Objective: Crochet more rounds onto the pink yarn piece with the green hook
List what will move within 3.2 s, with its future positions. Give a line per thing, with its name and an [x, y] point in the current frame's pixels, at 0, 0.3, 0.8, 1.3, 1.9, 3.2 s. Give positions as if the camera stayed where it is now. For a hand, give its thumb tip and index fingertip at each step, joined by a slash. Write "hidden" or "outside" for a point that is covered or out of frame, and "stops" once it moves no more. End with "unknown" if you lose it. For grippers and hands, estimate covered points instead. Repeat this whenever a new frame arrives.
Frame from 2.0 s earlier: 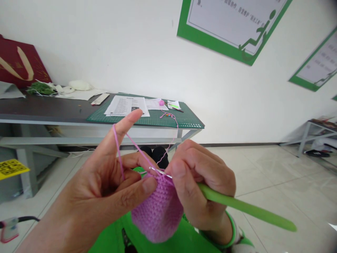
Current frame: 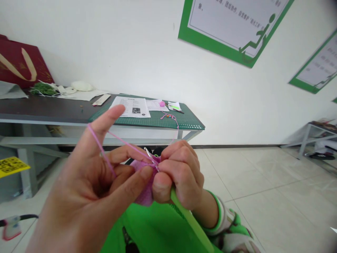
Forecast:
pink crocheted piece with working yarn: [146, 184] [141, 198] [141, 208] [142, 211] [147, 212] [151, 201]
green-handled crochet hook: [184, 212] [194, 217] [216, 222] [224, 206] [217, 191] [204, 197]
left hand: [150, 172]/[119, 113] [145, 171]/[134, 125] [143, 176]/[132, 126] unknown
right hand: [161, 177]/[159, 181] [161, 187]/[154, 184] [165, 181]/[170, 201] [172, 182]/[179, 203] [181, 172]/[181, 198] [163, 164]/[178, 192]

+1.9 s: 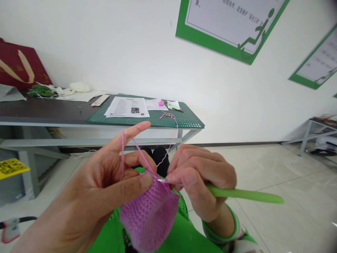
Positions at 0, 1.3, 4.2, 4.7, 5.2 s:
pink crocheted piece with working yarn: [150, 214] [153, 203] hidden [151, 227] [151, 208]
green-handled crochet hook: [221, 192] [208, 199] hidden [233, 228] [206, 191]
left hand: [140, 176]/[139, 132] [155, 173]/[143, 126] unknown
right hand: [184, 173]/[184, 199] [165, 165]/[181, 193] [190, 188]/[228, 217] [174, 183]/[205, 214] [171, 166]/[163, 175]

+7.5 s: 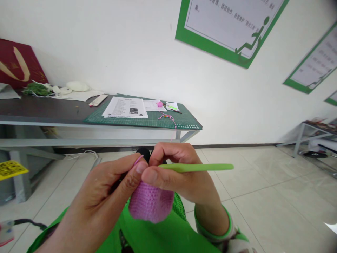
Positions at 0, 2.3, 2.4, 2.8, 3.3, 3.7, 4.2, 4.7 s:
pink crocheted piece with working yarn: [151, 200] [154, 172] [154, 172] [150, 173] [148, 173] [148, 176] [147, 183] [142, 179]
green-handled crochet hook: [187, 168] hidden [179, 158] [174, 150] [172, 148] [172, 150] [176, 153] [176, 151]
right hand: [138, 185]/[157, 178] [146, 221]/[149, 142] [145, 217]/[148, 143] [147, 203]/[149, 149] [155, 186]/[150, 154] [167, 167]/[156, 150] [170, 190]/[171, 175] [152, 194]/[147, 155]

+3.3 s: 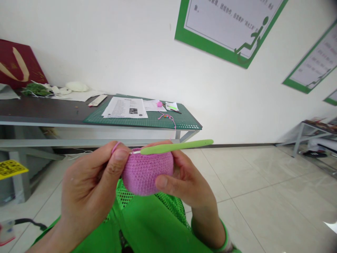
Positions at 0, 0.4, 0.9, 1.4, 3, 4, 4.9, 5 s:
pink crocheted piece with working yarn: [147, 172] [148, 175] [147, 183] [142, 178] [151, 196] [210, 170] [168, 177] [173, 170]
green-handled crochet hook: [171, 148] [171, 149] [176, 152] [176, 150] [199, 191] [250, 154] [197, 156] [203, 152]
left hand: [129, 153]/[127, 176] [130, 151]/[133, 164] [131, 146]/[137, 162] [133, 148]/[134, 168] [146, 180]/[117, 114] [144, 150]/[145, 140] [126, 136]/[128, 128] [118, 135]/[124, 125]
right hand: [155, 185]/[150, 153] [166, 166]/[155, 150] [169, 190]/[171, 174] [151, 193]/[147, 154] [153, 170]/[154, 190] [220, 136]/[217, 154] [170, 142]/[174, 164] [177, 137]/[179, 159]

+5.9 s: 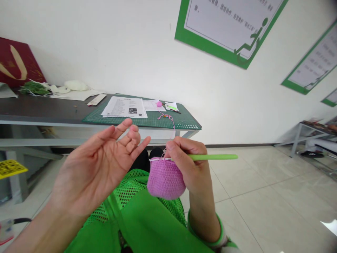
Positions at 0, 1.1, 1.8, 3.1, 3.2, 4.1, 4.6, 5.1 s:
pink crocheted piece with working yarn: [165, 179] [165, 181] [167, 176] [149, 179] [149, 179] [147, 176] [150, 176] [151, 179]
green-handled crochet hook: [194, 157] [193, 158] [195, 156] [186, 180] [185, 177] [180, 192] [181, 191] [183, 183]
right hand: [167, 143]/[169, 165] [167, 143]/[170, 166] [171, 140]/[173, 163] [154, 152]/[167, 174] [151, 154]/[164, 174] [155, 157]/[156, 173] [162, 164]/[154, 173] [164, 158]/[158, 173]

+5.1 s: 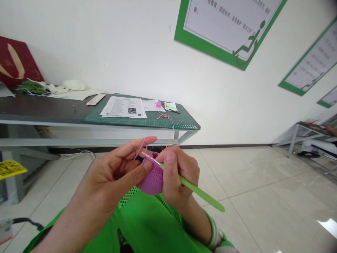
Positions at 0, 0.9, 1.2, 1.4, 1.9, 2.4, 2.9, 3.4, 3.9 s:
green-handled crochet hook: [183, 181] [180, 175] [180, 174] [179, 173] [179, 172] [179, 172] [178, 172] [177, 170] [175, 169]
left hand: [156, 161]/[155, 139] [153, 157]/[152, 139] stops
right hand: [165, 157]/[158, 171] [163, 151]/[158, 167] [161, 150]/[158, 166] [161, 150]/[158, 166] [160, 150]/[159, 166] stops

